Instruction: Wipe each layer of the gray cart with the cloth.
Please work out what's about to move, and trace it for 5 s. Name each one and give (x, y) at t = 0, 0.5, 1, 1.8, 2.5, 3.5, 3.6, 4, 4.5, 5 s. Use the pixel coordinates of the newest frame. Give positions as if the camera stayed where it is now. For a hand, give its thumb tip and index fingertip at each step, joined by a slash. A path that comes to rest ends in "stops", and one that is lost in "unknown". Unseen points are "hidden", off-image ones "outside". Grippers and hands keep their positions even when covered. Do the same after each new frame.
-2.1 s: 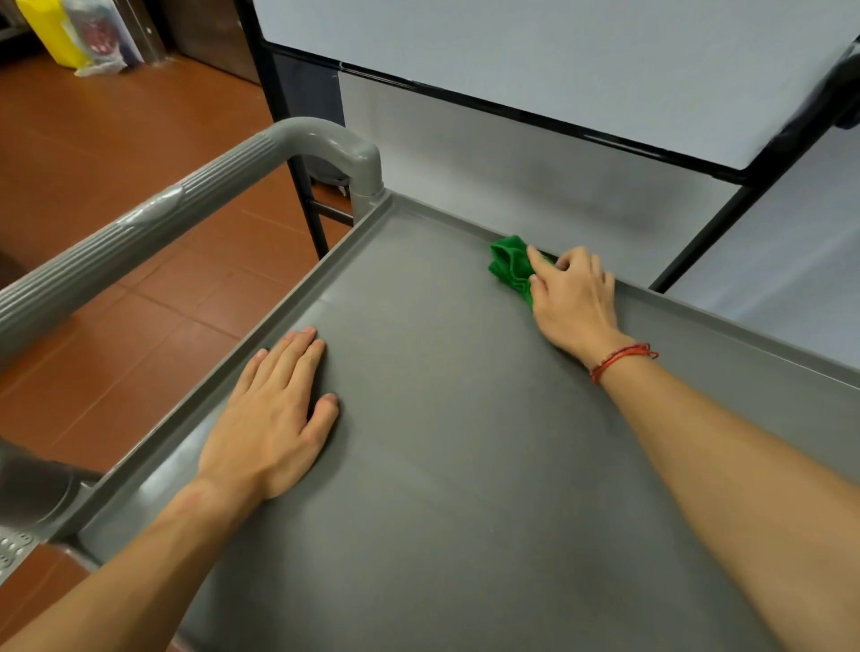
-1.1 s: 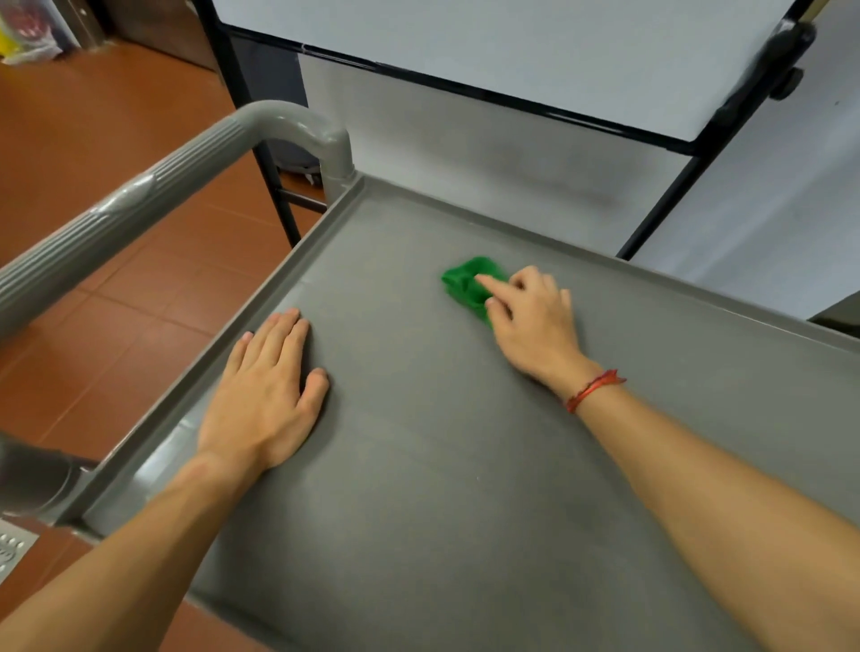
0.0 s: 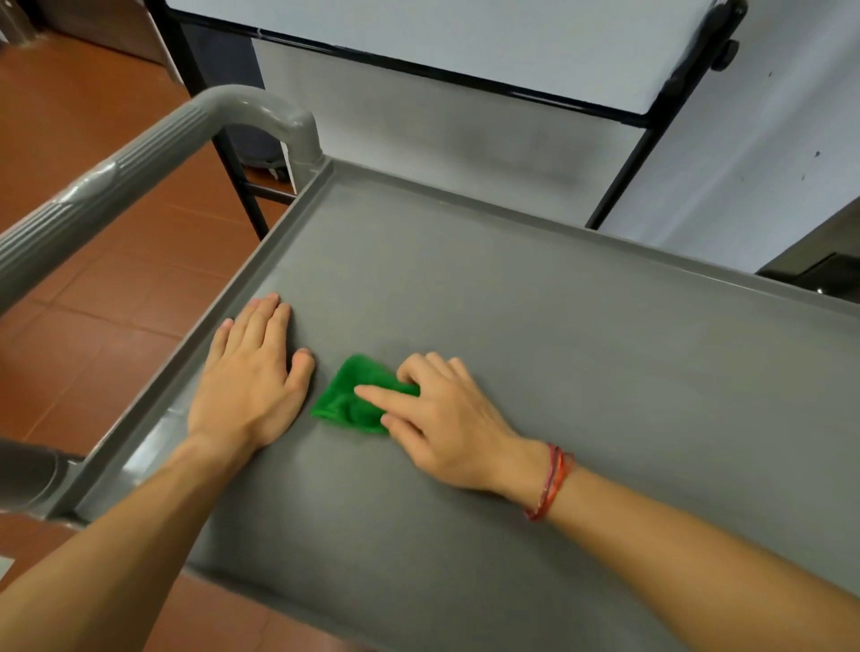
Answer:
green cleaning cloth: (363, 397) (434, 316) (369, 509) (405, 553) (452, 596) (550, 370) (553, 349) (479, 374) (528, 270) (551, 251)
left hand: (302, 348)/(283, 302) (317, 359)/(323, 331) (347, 385)/(337, 349) (359, 399)/(353, 363) (361, 398)/(352, 363) (422, 359)/(416, 322) (423, 358)/(415, 325) (431, 357)/(421, 329) (469, 373)/(440, 329) (470, 371)/(441, 329)
right hand: (386, 414)/(363, 386) (449, 330)/(448, 296) (399, 516)/(367, 477) (437, 557)/(403, 522) (481, 609)/(446, 568) (560, 378)/(545, 344) (567, 356)/(552, 325) (491, 388)/(470, 357) (534, 284)/(525, 262) (565, 257)/(558, 230)

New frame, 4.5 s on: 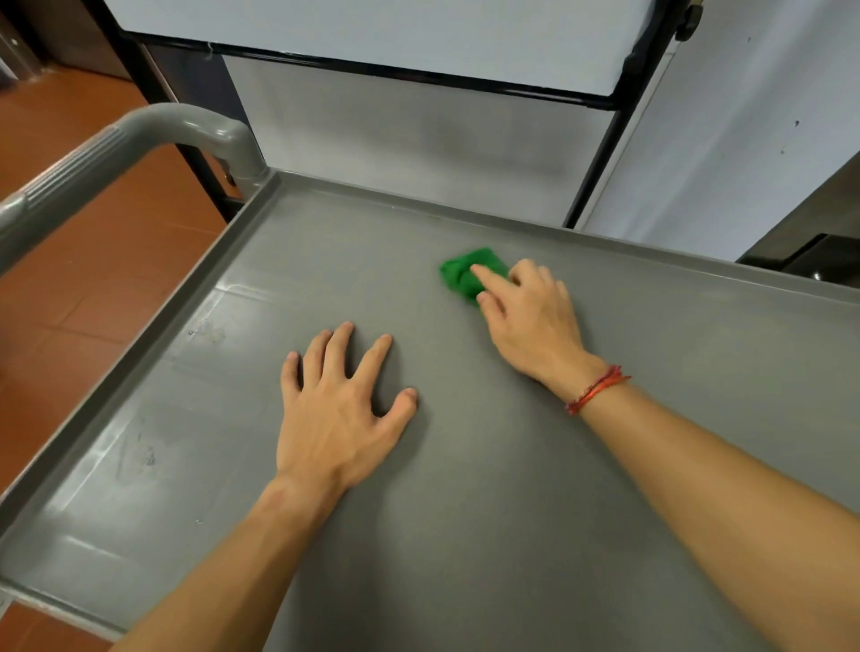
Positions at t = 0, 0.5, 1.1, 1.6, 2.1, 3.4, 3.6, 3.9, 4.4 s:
green cleaning cloth: (474, 274) (503, 252) (454, 356) (518, 315) (552, 294) outside (555, 559) outside outside
left hand: (406, 390)/(381, 343) (407, 389)/(382, 343) (406, 390)/(380, 343) (405, 387)/(381, 342) (406, 390)/(382, 345) (410, 397)/(389, 357) (417, 407)/(397, 364) (419, 412)/(397, 367) outside
right hand: (482, 289)/(476, 265) (518, 257)/(513, 228) (483, 371)/(459, 343) (535, 330)/(520, 308) (576, 298)/(562, 273) outside (594, 581)/(559, 535) outside outside/(706, 643)

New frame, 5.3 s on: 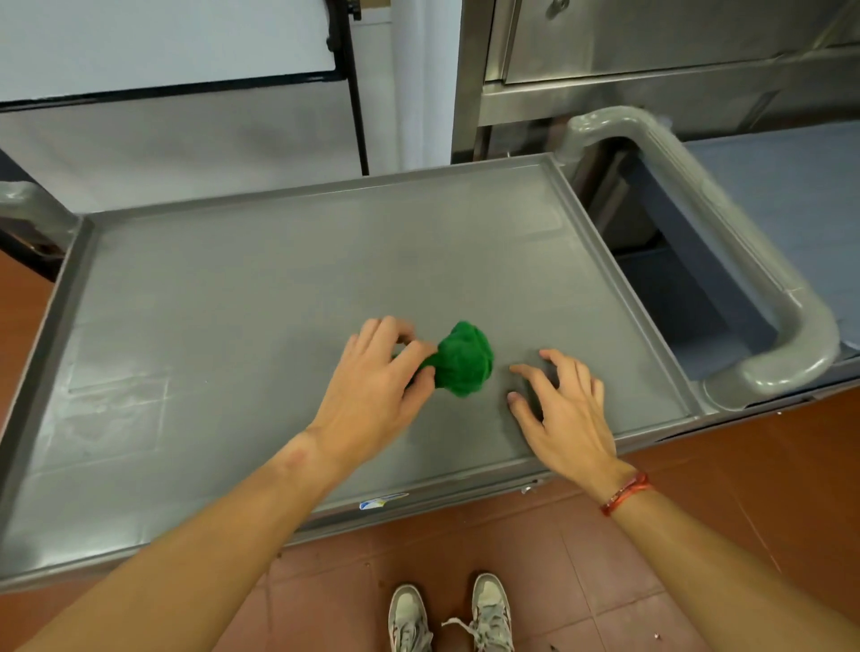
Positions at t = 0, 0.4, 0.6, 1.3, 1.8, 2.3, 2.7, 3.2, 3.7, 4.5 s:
green cleaning cloth: (457, 360) (459, 420) (461, 420) (447, 370) (421, 305) (416, 291) (399, 247) (367, 208) (421, 261) (433, 246)
left hand: (424, 363)/(424, 355) (471, 445)/(477, 425) (478, 447)/(493, 409) (484, 411)/(492, 363) (459, 327)/(452, 286) (444, 307)/(446, 272) (430, 265)/(418, 234) (397, 217)/(375, 192) (448, 292)/(445, 257) (455, 281)/(461, 251)
right hand: (516, 395)/(517, 375) (529, 382)/(528, 366) (547, 364)/(559, 334) (547, 359)/(562, 328) stops

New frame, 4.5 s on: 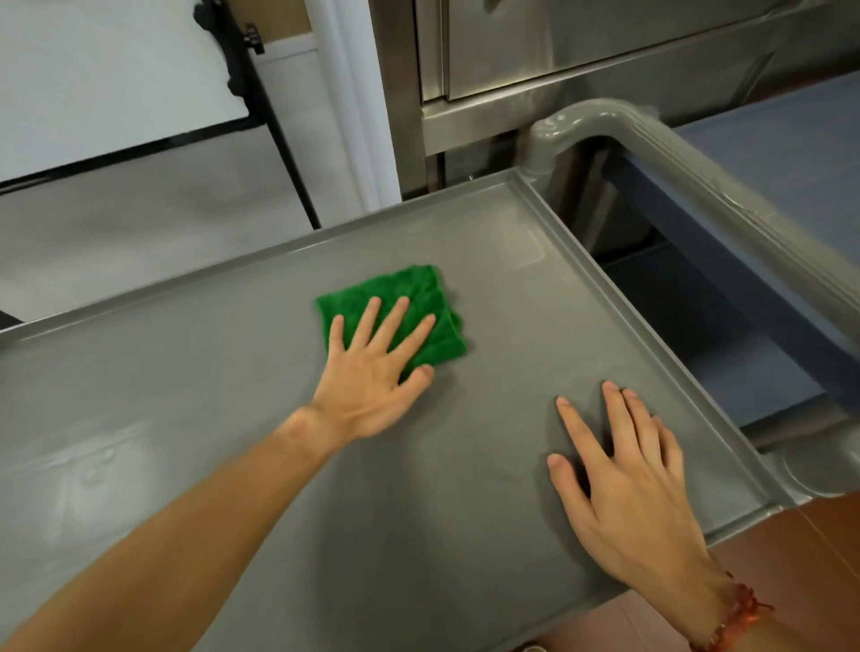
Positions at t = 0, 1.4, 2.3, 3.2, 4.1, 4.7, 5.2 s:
green cleaning cloth: (391, 323) (407, 325) (466, 429) (534, 420) (406, 280) (497, 318) (445, 262)
left hand: (426, 366)/(429, 318) (435, 364)/(437, 316) (476, 457)/(498, 394) (551, 448)/(573, 396) (427, 279)/(422, 246) (525, 344)/(542, 307) (464, 265)/(468, 231)
right hand: (561, 458)/(570, 406) (560, 453)/(569, 401) (651, 382)/(696, 343) (651, 365)/(677, 344) (653, 363)/(673, 352) (649, 354)/(671, 356) (650, 354)/(672, 358)

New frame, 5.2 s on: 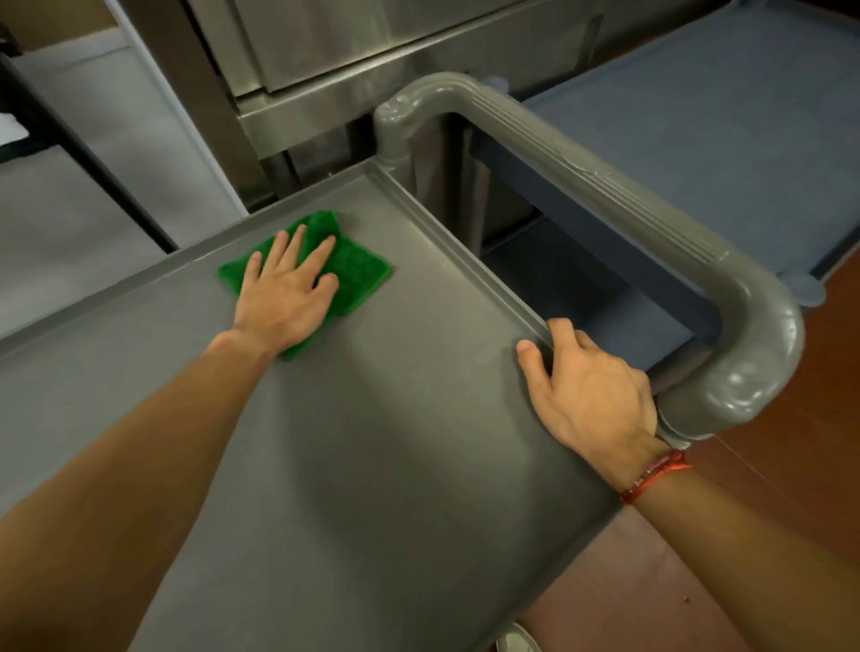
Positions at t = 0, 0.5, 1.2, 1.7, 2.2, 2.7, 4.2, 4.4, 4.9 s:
green cleaning cloth: (309, 277) (361, 282) (403, 268) (364, 255) (475, 379) (413, 418) (503, 401) (441, 354) (400, 488)
left hand: (329, 276)/(329, 237) (379, 278)/(387, 241) (426, 290)/(444, 248) (384, 256)/(390, 222) (492, 417)/(523, 373) (425, 465)/(452, 404) (497, 421)/(518, 367) (450, 371)/(460, 316) (388, 524)/(420, 456)
right hand: (526, 340)/(551, 337) (527, 339)/(549, 334) (520, 336)/(549, 336) (518, 335)/(549, 334) (523, 320)/(539, 340) (520, 320)/(546, 341) (537, 294)/(528, 330) (533, 297)/(531, 325) (522, 308)/(534, 324)

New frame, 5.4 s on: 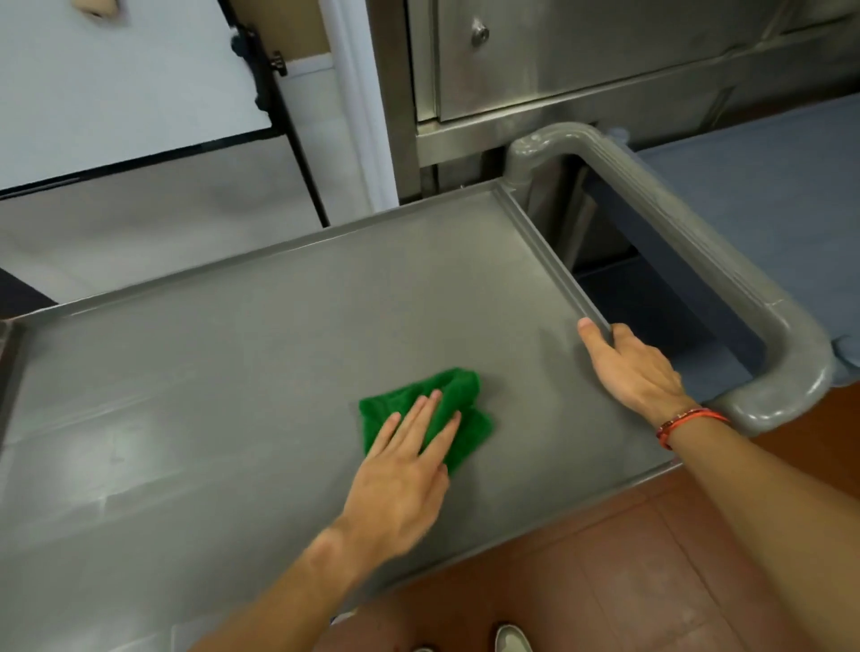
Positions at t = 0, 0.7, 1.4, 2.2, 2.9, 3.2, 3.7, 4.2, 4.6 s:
green cleaning cloth: (425, 423) (427, 387) (255, 555) outside outside (241, 604) (240, 589) (243, 580) (246, 601)
left hand: (438, 462)/(454, 413) (400, 399)/(423, 331) (181, 578)/(195, 494) outside outside outside/(189, 618) (183, 624)/(182, 593) (181, 611)/(184, 591) (182, 621)/(172, 591)
right hand: (587, 317)/(611, 326) (478, 340)/(476, 347) (250, 498)/(209, 490) outside (293, 651)/(270, 635) (262, 577)/(241, 560) (260, 558)/(234, 536) (223, 613)/(194, 615) (235, 628)/(202, 640)

